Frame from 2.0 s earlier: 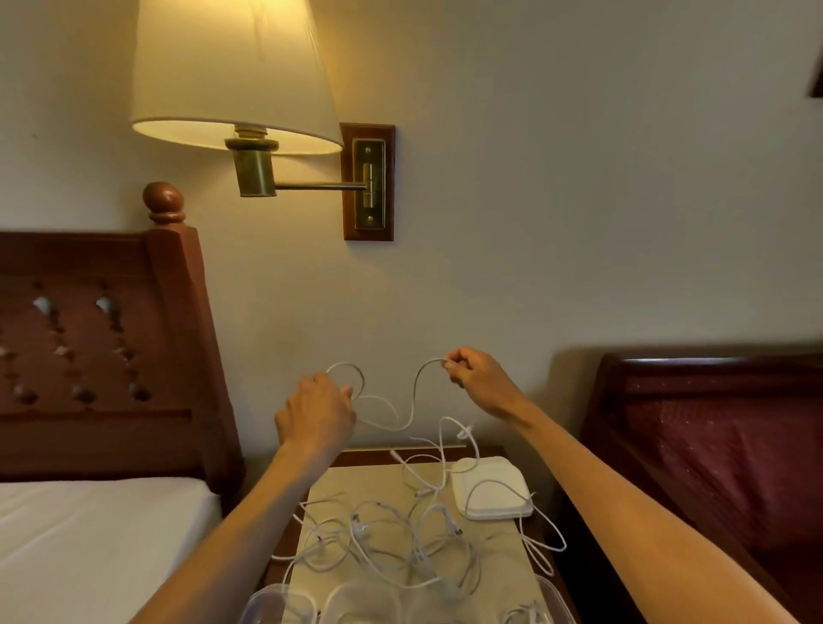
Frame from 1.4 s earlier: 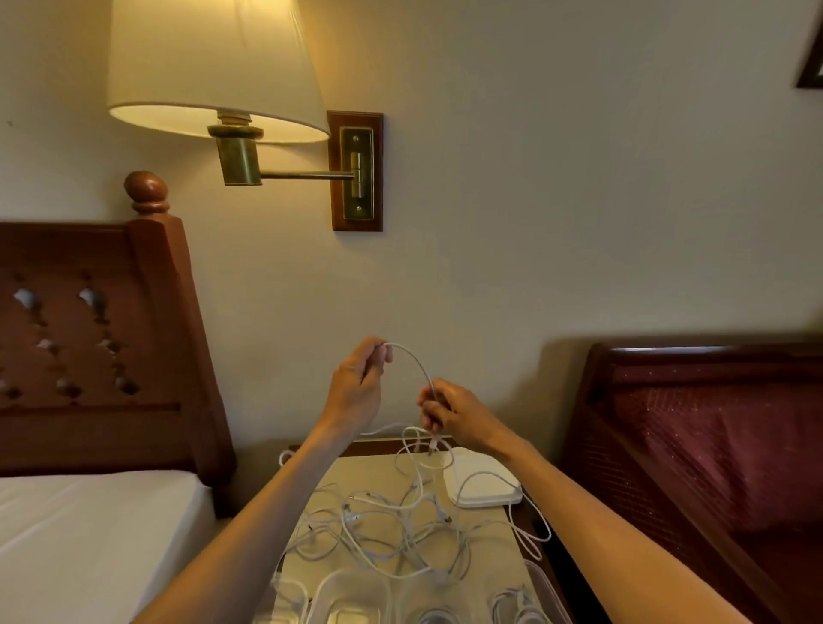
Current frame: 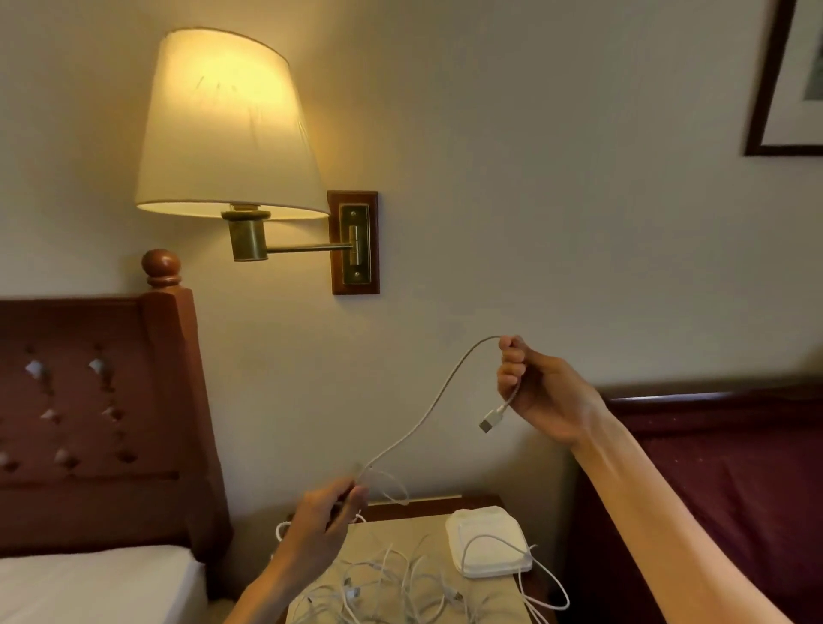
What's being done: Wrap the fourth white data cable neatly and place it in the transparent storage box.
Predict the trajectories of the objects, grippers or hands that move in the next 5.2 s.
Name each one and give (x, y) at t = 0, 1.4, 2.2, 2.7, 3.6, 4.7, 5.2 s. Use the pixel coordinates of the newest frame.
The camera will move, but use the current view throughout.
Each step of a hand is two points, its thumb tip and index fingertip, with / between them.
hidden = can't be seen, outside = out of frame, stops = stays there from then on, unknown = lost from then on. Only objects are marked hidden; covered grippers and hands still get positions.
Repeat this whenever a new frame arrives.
white USB data cable: (427, 412) (426, 333) (452, 307) (463, 362) (466, 300) (433, 386) (444, 371)
left hand: (369, 483)/(369, 505) (404, 299)/(405, 321) (373, 397)/(380, 419) (445, 361)/(431, 387) (398, 391)/(399, 421) (435, 326)/(424, 352) (434, 324)/(446, 362)
right hand: (507, 342)/(499, 346) (450, 343)/(428, 366) (497, 270)/(495, 282) (445, 318)/(437, 352) (505, 258)/(508, 270) (446, 332)/(433, 368) (465, 324)/(474, 339)

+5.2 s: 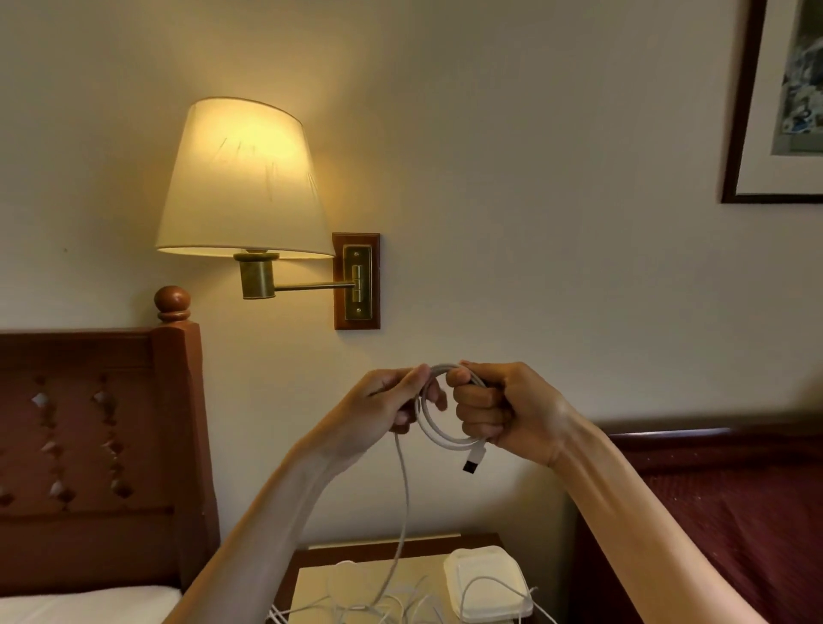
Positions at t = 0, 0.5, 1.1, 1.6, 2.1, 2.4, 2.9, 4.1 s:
white USB data cable: (440, 412) (430, 402) (443, 447) (417, 439) (454, 416) (440, 439) (403, 589) outside
left hand: (430, 367)/(442, 402) (403, 384)/(422, 411) (435, 431)/(415, 458) (394, 396)/(387, 418) (422, 521)/(388, 537) (430, 420)/(415, 435) (401, 514)/(371, 541) outside
right hand: (459, 366)/(467, 382) (455, 357)/(461, 373) (424, 399)/(419, 439) (440, 390)/(439, 417) (470, 370)/(453, 399) (425, 393)/(415, 433) (422, 503)/(418, 563) outside

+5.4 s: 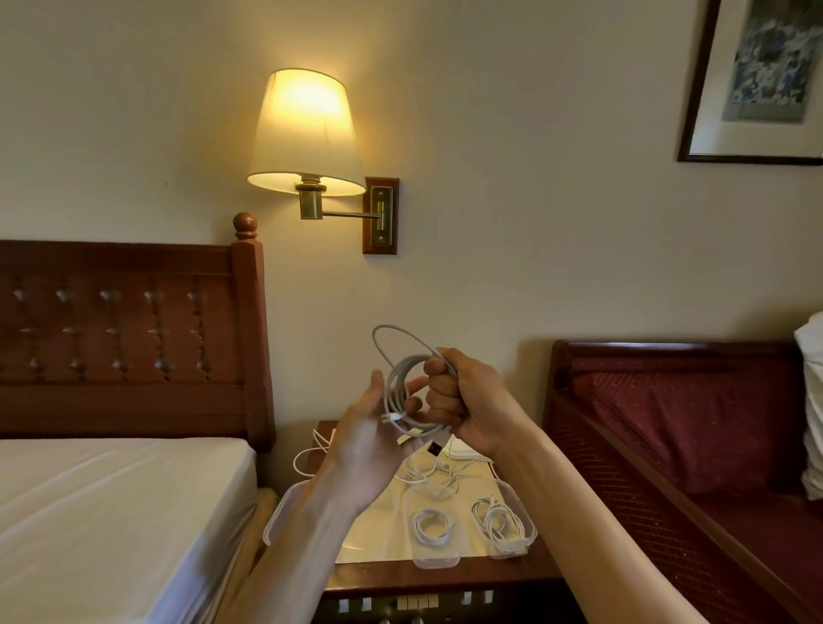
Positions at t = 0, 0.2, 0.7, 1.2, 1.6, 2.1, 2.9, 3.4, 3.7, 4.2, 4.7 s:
white USB data cable: (406, 389) (413, 370) (436, 356) (418, 393) (413, 378) (409, 382) (414, 380) (395, 387) (408, 389) (417, 398) (430, 383)
left hand: (394, 374)/(428, 385) (440, 398)/(434, 403) (424, 459)/(433, 521) (413, 329)/(428, 374) (389, 327)/(392, 374) (385, 338)/(392, 380) (382, 337)/(379, 367) (362, 350)/(362, 374) (378, 349)/(368, 374) (391, 366)/(387, 382) (416, 363)/(400, 350)
right hand: (438, 353)/(440, 371) (444, 336)/(442, 361) (467, 310)/(463, 332) (436, 337)/(448, 367) (446, 350)/(426, 365) (429, 366)/(430, 363) (435, 406)/(452, 359) (429, 415)/(418, 404) (451, 389)/(445, 394) (437, 382)/(416, 380) (452, 359)/(434, 363)

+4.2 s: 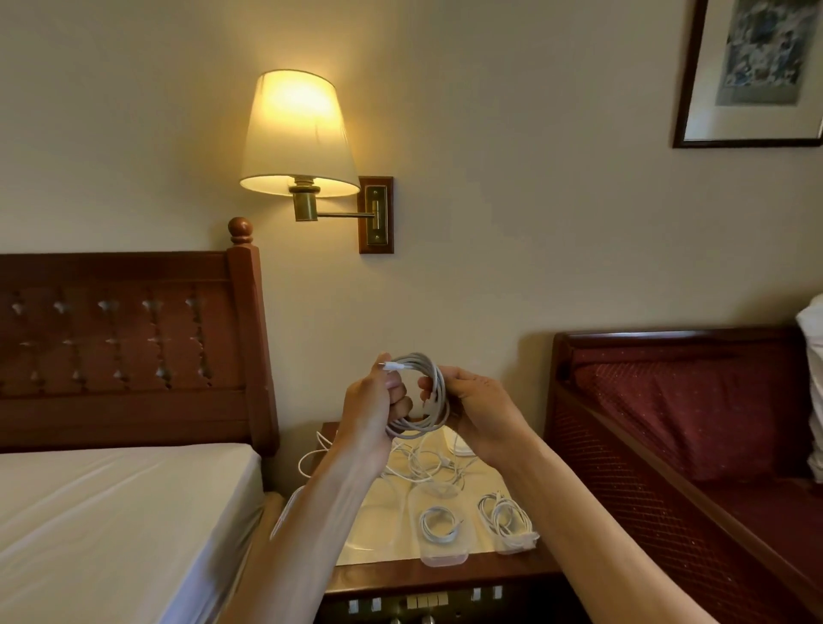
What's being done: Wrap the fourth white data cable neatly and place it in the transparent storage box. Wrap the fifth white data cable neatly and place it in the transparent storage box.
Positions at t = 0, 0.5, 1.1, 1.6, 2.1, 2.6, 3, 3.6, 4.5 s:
white USB data cable: (418, 396) (430, 381) (427, 394) (442, 457) (431, 504) (430, 523) (441, 513) stops
long white data cable: (409, 477) (409, 477) (409, 477) (409, 477) (409, 477) (409, 477) (409, 477) (417, 452) (424, 467)
left hand: (390, 366)/(386, 382) (415, 361)/(399, 349) (381, 349)/(379, 359) (407, 473)/(412, 477) (410, 538)/(404, 509) (398, 537)/(404, 506) (411, 500)/(404, 494) (408, 449)/(411, 457) (415, 465)/(419, 471)
right hand: (437, 380)/(416, 379) (451, 356)/(434, 361) (450, 370)/(428, 375) (448, 444)/(438, 431) (446, 526)/(429, 521) (437, 528)/(426, 500) (437, 467)/(431, 467) (427, 445)/(423, 435) (443, 459)/(444, 455)

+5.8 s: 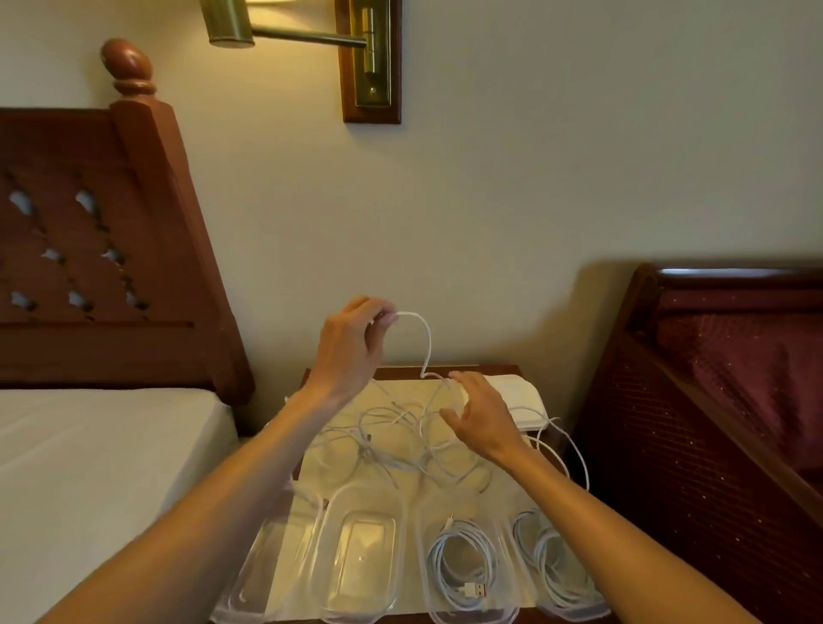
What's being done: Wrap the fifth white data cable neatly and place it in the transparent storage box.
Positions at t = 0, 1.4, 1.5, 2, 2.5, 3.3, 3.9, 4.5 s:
long white data cable: (423, 332) (420, 236) (385, 270) (412, 175) outside outside (477, 168) outside
left hand: (391, 315)/(394, 319) (315, 92)/(340, 119) (302, 178)/(326, 189) (394, 220)/(406, 223) outside (365, 126)/(368, 269) (419, 159)/(446, 254) (460, 425)/(446, 287)
right hand: (441, 410)/(449, 370) (492, 308)/(475, 327) (506, 266)/(488, 285) (458, 171)/(443, 183) (504, 160)/(477, 183) outside (578, 156)/(516, 291) unknown

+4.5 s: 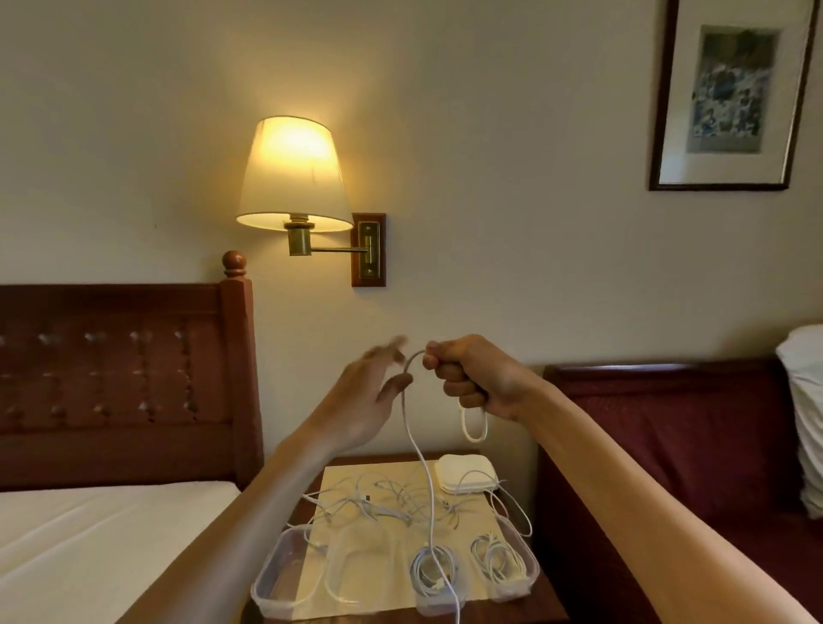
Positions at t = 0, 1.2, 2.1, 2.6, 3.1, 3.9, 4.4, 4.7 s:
long white data cable: (405, 399) (419, 390) (375, 426) (383, 362) (386, 359) (400, 340) (409, 349) (393, 348)
left hand: (407, 374)/(403, 345) (392, 455)/(402, 483) (317, 381)/(334, 386) (336, 354)/(348, 368) (386, 390)/(355, 333) (359, 332)/(371, 348) (409, 365)/(410, 336) (330, 341)/(336, 352)
right hand: (434, 339)/(435, 363) (461, 324)/(451, 335) (412, 414)/(415, 447) (424, 364)/(426, 397) (414, 344)/(414, 376) (436, 348)/(441, 381) (426, 336)/(428, 370) (450, 339)/(449, 366)

